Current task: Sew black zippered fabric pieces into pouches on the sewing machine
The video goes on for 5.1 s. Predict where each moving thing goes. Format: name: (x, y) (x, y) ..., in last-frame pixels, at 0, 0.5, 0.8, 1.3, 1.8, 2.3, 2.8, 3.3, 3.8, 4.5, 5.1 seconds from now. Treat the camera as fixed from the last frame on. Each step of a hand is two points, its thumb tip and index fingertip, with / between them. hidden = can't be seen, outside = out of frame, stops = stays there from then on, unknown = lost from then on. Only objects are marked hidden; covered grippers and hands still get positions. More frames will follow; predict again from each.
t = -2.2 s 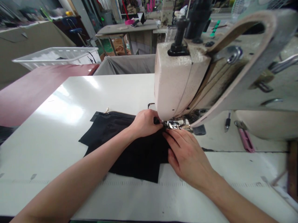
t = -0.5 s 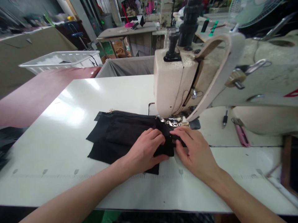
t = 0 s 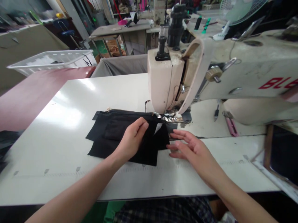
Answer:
black zippered fabric pouch: (128, 135) (127, 135) (128, 134) (128, 132) (129, 117) (127, 134) (128, 133) (128, 130) (127, 127) stops
left hand: (147, 123)/(144, 132) (161, 145)/(166, 138) (163, 148)/(168, 144) (158, 143)/(163, 146) (150, 141)/(152, 147) (164, 148)/(166, 148) (159, 146)/(163, 145) (158, 143)/(163, 140) (158, 141)/(162, 140) stops
right hand: (174, 139)/(172, 132) (161, 142)/(160, 146) (163, 145)/(161, 149) (179, 137)/(176, 135) (169, 130)/(171, 134) (169, 142)/(163, 131) (166, 140)/(161, 130) stops

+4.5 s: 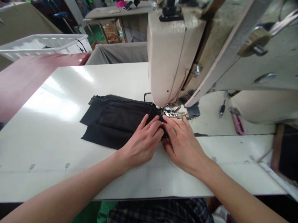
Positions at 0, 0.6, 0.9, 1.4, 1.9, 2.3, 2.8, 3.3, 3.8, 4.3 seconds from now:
left hand: (157, 138)/(162, 135) (157, 138)/(162, 135) (157, 138)/(162, 135) (157, 139)/(162, 136) (157, 138)/(162, 136) (155, 144)/(162, 137) (157, 139)/(164, 134) (156, 140)/(164, 136) (159, 140)/(161, 141) (155, 138)/(161, 136)
right hand: (167, 139)/(160, 126) (166, 139)/(160, 127) (167, 140)/(160, 126) (166, 140)/(160, 127) (166, 139)/(160, 126) (164, 141)/(158, 130) (163, 136)/(158, 127) (165, 138)/(158, 128) (183, 138)/(173, 132) (172, 156)/(161, 143)

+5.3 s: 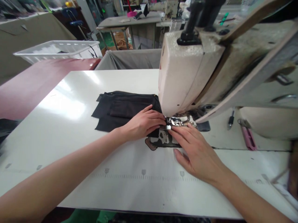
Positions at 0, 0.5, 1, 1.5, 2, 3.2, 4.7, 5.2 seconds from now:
black zippered fabric pouch: (130, 112) (124, 122) (140, 175) (133, 172) (134, 172) (135, 170) (135, 159) (137, 171)
left hand: (159, 125)/(166, 124) (159, 132)/(160, 117) (145, 152)/(164, 149) (178, 161)/(164, 149) (167, 154)/(173, 135) (171, 130)/(170, 131) (143, 193)/(160, 177) outside/(164, 221)
right hand: (176, 149)/(169, 133) (185, 148)/(177, 133) (181, 153)/(171, 145) (174, 146)/(167, 139) (172, 142)/(168, 140) (173, 138)/(170, 133) (158, 185)/(157, 169) outside

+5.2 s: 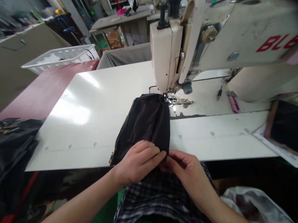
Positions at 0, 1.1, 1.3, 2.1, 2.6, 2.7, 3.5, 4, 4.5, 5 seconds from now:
black zippered fabric pouch: (144, 131) (145, 131) (146, 130) (145, 115) (144, 102) (144, 101) (140, 105) (140, 113) stops
left hand: (160, 160)/(167, 157) (159, 165)/(166, 162) (164, 155)/(163, 152) (158, 134)/(167, 130) (156, 120)/(165, 116) (156, 117)/(165, 113) (157, 113)/(158, 100) (150, 118)/(163, 114) (165, 106)/(170, 107) (165, 107)/(168, 105)
right hand: (161, 160)/(159, 161) (172, 162)/(166, 149) (169, 162)/(162, 162) (177, 133)/(166, 132) (176, 115)/(165, 115) (176, 115)/(165, 113) (180, 113)/(172, 105) (171, 115)/(166, 111) (166, 109)/(163, 108) (165, 113)/(163, 111)

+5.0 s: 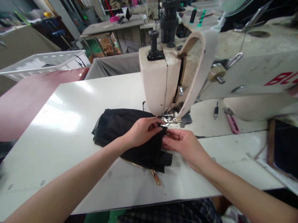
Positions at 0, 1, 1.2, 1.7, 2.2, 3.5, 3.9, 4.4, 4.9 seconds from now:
left hand: (161, 129)/(164, 126) (164, 131)/(164, 128) (163, 131)/(164, 128) (158, 128)/(157, 129) (157, 125)/(157, 127) (157, 123)/(157, 124) (159, 137)/(161, 134) (161, 145)/(162, 144) (157, 143)/(161, 143)
right hand: (161, 140)/(159, 135) (163, 133)/(163, 136) (162, 131)/(162, 135) (158, 142)/(160, 126) (164, 141)/(159, 126) (164, 137)/(160, 128) (166, 149)/(164, 139) (175, 161)/(167, 157) (166, 147)/(167, 147)

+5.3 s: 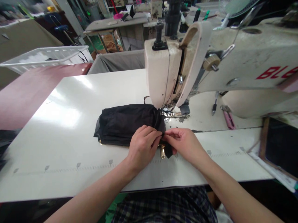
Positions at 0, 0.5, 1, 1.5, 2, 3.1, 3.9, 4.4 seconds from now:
left hand: (160, 135)/(162, 135) (164, 137)/(164, 137) (162, 137)/(165, 138) (157, 133)/(161, 134) (157, 134)/(161, 136) (152, 130)/(153, 130) (157, 130)/(160, 132) (161, 137)/(162, 139)
right hand: (164, 136)/(161, 136) (166, 134)/(164, 137) (169, 135)/(166, 139) (175, 148)/(172, 142) (173, 127)/(165, 127) (163, 139)/(158, 136) (171, 131)/(163, 133) (174, 141)/(173, 130)

